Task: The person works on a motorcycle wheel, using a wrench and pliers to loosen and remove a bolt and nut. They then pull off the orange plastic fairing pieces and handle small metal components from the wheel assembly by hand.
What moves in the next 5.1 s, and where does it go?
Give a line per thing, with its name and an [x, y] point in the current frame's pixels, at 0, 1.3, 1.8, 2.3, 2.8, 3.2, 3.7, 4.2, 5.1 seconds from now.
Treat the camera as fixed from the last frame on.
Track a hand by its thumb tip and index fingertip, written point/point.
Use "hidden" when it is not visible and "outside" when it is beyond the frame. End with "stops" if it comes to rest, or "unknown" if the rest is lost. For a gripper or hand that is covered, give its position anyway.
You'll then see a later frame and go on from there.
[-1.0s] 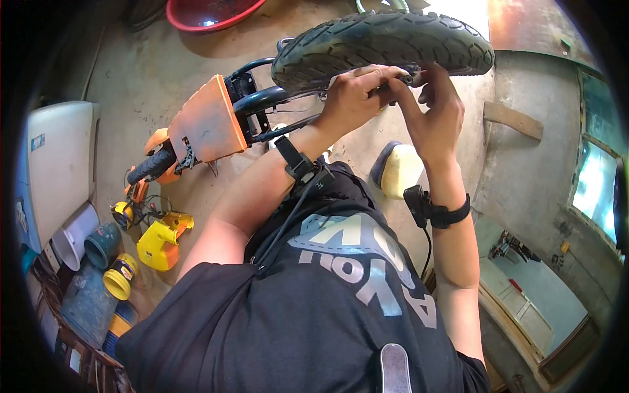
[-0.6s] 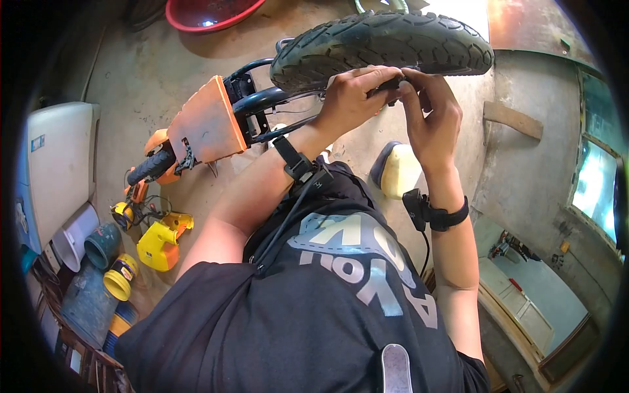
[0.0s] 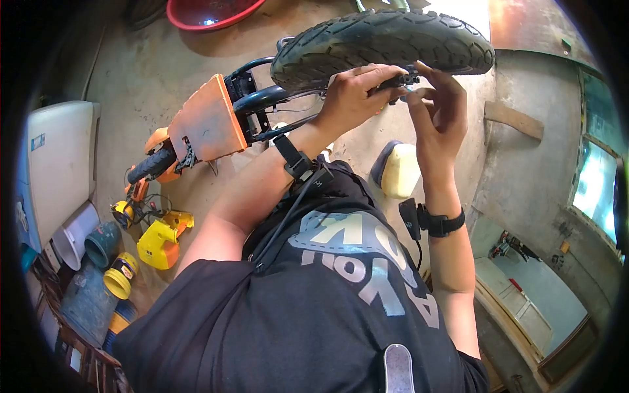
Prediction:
small metal axle nut: [408, 94] [405, 81] [402, 81] [404, 81] hidden hidden hidden hidden hidden
left hand: [396, 91]/[397, 69] [388, 88]/[398, 70] [386, 88]/[398, 70] [392, 90]/[398, 70] [393, 93]/[404, 73] [382, 86]/[388, 82] [390, 87]/[394, 81] [394, 91]/[395, 90] [389, 90]/[396, 86]
right hand: [417, 94]/[433, 78] [398, 88]/[411, 76] [395, 86]/[415, 72] [404, 85]/[419, 72] [402, 94]/[410, 78] [411, 103]/[420, 87] [412, 97]/[424, 80] [408, 100]/[416, 86] [410, 96]/[416, 88]

